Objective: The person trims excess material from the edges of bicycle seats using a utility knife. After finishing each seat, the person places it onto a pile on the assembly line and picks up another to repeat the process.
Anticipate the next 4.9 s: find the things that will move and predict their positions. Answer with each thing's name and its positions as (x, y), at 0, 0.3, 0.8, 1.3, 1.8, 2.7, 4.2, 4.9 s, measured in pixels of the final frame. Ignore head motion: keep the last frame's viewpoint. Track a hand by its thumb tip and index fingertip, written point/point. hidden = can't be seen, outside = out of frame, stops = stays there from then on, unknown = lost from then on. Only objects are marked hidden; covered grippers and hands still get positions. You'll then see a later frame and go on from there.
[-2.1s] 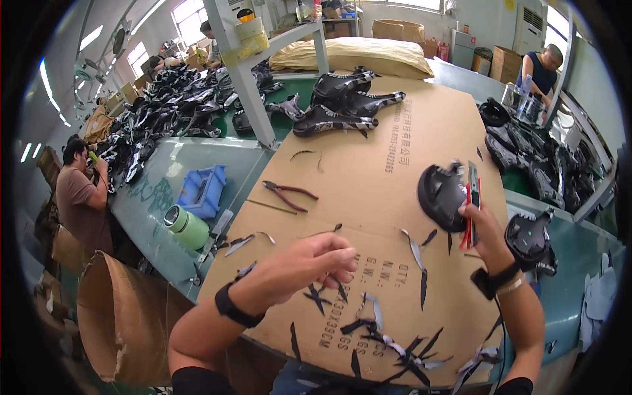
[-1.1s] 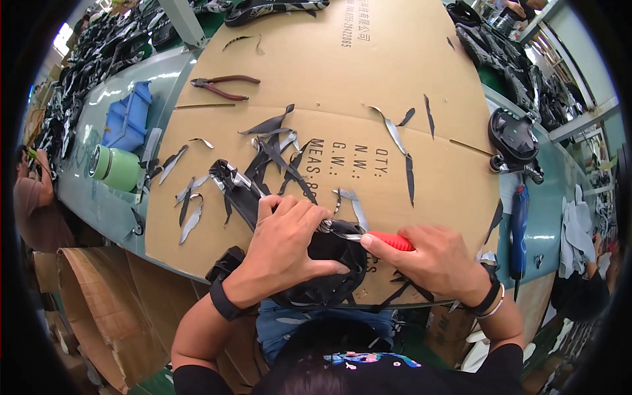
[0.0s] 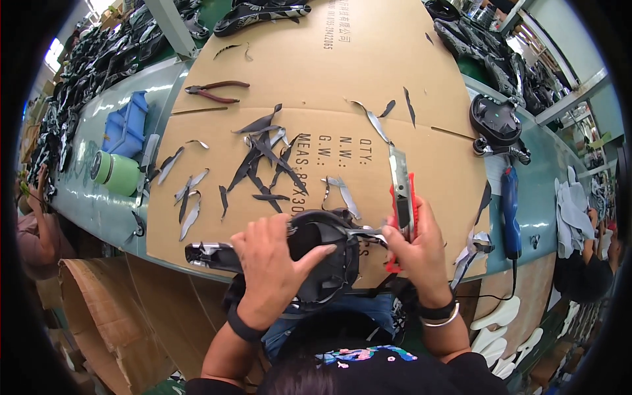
red utility knife: (403, 202) (372, 224) (404, 256) (382, 257) (374, 307) (356, 276) (447, 173) (390, 239)
black bicycle seat: (301, 259) (308, 251) (319, 245) (328, 252) (322, 255) (295, 274) (354, 254) (324, 204)
left hand: (334, 264)/(311, 230) (348, 253)/(350, 235) (354, 247)/(345, 219) (355, 248)/(351, 244) (285, 207)/(294, 194) (281, 262)/(272, 244) (325, 275)/(307, 260) (323, 189)/(327, 201)
right hand: (378, 231)/(388, 198) (365, 255)/(379, 210) (402, 273)/(408, 236) (388, 279)/(384, 244) (371, 326)/(384, 288) (360, 304)/(366, 260) (420, 209)/(430, 173) (390, 261)/(379, 216)

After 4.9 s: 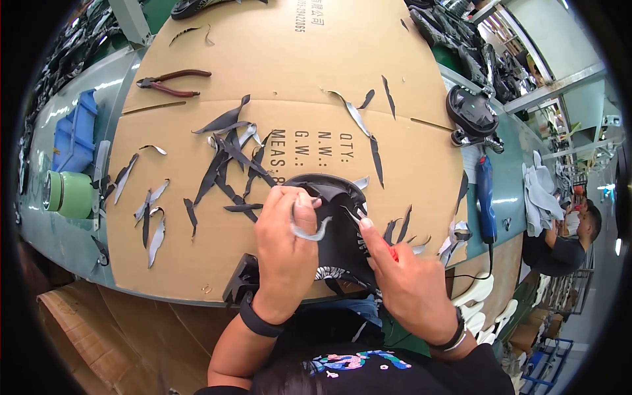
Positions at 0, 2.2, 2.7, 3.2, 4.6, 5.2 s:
red utility knife: (380, 242) (370, 245) (493, 121) (481, 146) (365, 306) (385, 229)
black bicycle seat: (336, 232) (365, 238) outside outside hidden hidden
black bicycle seat: (471, 112) (471, 112) (466, 111) (446, 130) (294, 276) (303, 280)
left hand: (309, 197)/(311, 209) (311, 262)/(276, 201) outside (328, 149)/(326, 154) (345, 301)/(324, 256) (349, 278)/(318, 248)
right hand: (380, 263)/(369, 221) (365, 267)/(369, 237) (483, 130)/(490, 123) (464, 158)/(467, 150) (363, 328)/(372, 298) (373, 256)/(381, 225)

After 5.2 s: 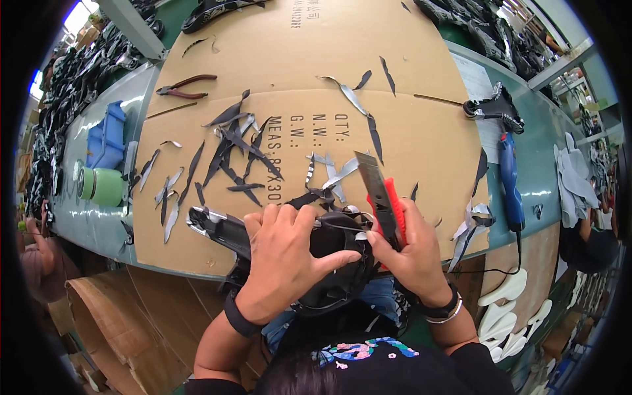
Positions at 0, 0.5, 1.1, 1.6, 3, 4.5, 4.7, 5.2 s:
red utility knife: (383, 205) (386, 213) (379, 277) (366, 224) (413, 181) (446, 25) (427, 16) (427, 28)
black bicycle seat: (301, 257) (338, 196) (339, 178) (290, 224) (349, 281) hidden hidden hidden
black bicycle seat: hidden hidden hidden hidden hidden (448, 14) (435, 13) (392, 22)
left hand: (347, 257)/(313, 224) (343, 230)/(349, 223) (337, 218)/(337, 205) (278, 223)/(275, 193) (320, 296)/(303, 289) (288, 175)/(289, 141) (298, 232)/(302, 163) (293, 187)/(287, 147)
right hand: (370, 234)/(380, 202) (376, 244)/(388, 199) (374, 301)/(387, 257) (376, 245)/(365, 203) (403, 206)/(423, 169) (433, 16)/(438, 18) (420, 8)/(425, 11) (419, 35)/(416, 31)

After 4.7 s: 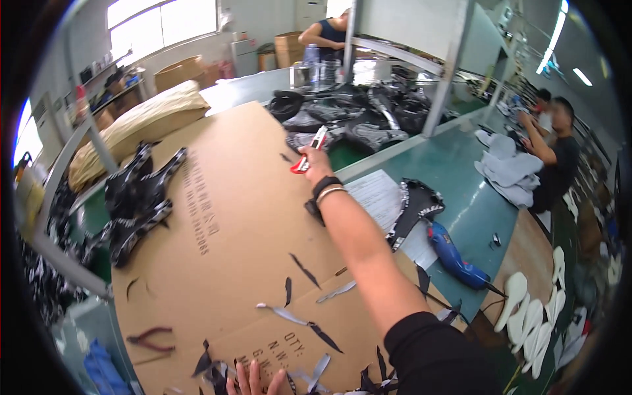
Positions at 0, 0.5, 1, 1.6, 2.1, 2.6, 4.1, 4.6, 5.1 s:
red utility knife: (311, 150) (316, 216) outside (373, 390) outside outside outside outside outside
black bicycle seat: (316, 141) (286, 236) outside outside outside outside outside outside outside
left hand: outside/(281, 371) (287, 394)/(263, 367) outside outside/(329, 394) outside outside outside/(291, 393) outside outside
right hand: (301, 146)/(307, 144) (313, 233)/(308, 224) outside (395, 390)/outside outside outside/(343, 386) outside outside outside

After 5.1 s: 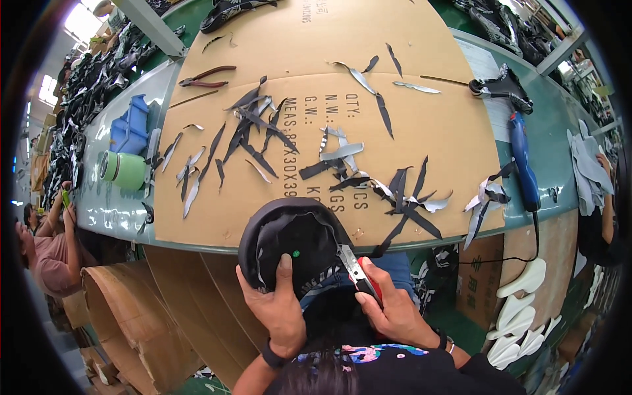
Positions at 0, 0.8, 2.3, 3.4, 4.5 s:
red utility knife: (360, 276) (362, 261) (535, 93) (393, 216) (378, 210)
black bicycle seat: (293, 252) (301, 235) outside hidden hidden
black bicycle seat: (505, 88) (505, 88) (509, 101) (300, 210) (283, 221)
left hand: (288, 256)/(263, 243) (322, 254)/(301, 237) outside/(259, 4) (318, 234)/(286, 175) (351, 240)/(332, 197)
right hand: (358, 300)/(367, 255) (358, 275)/(367, 238) (523, 92)/(531, 97) (395, 237)/(395, 198) (367, 237)/(390, 188)

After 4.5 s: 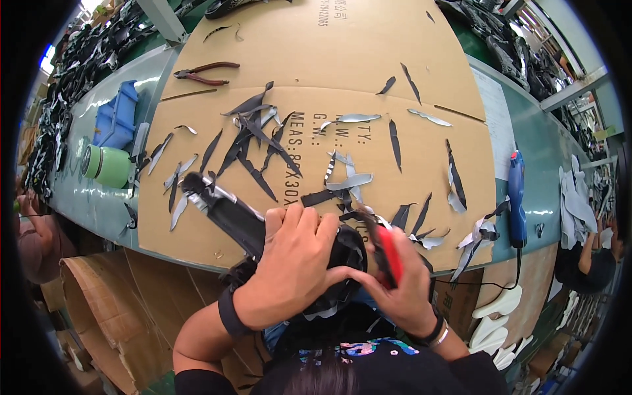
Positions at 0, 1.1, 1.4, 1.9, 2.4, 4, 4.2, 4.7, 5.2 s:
red utility knife: (381, 249) (376, 269) (376, 275) (371, 293) (364, 236) (372, 139) (362, 128) (386, 202) (393, 245)
black bicycle seat: (281, 247) (309, 266) (322, 264) (321, 243) (294, 238) (329, 229) (338, 233) (332, 225) (323, 224)
left hand: (349, 272)/(335, 228) (343, 265)/(336, 258) (357, 253)/(350, 245) (306, 198)/(304, 198) (292, 233)/(289, 212) (338, 270)/(354, 286) (349, 217)/(329, 223) (321, 174)/(317, 200) (250, 152)/(267, 168)
right hand: (366, 271)/(397, 230) (377, 293)/(373, 260) (376, 303)/(383, 265) (367, 314)/(378, 277) (377, 265)/(367, 224) (361, 168)/(361, 142) (357, 163)/(359, 132) (413, 230)/(387, 179) (385, 283)/(386, 237)

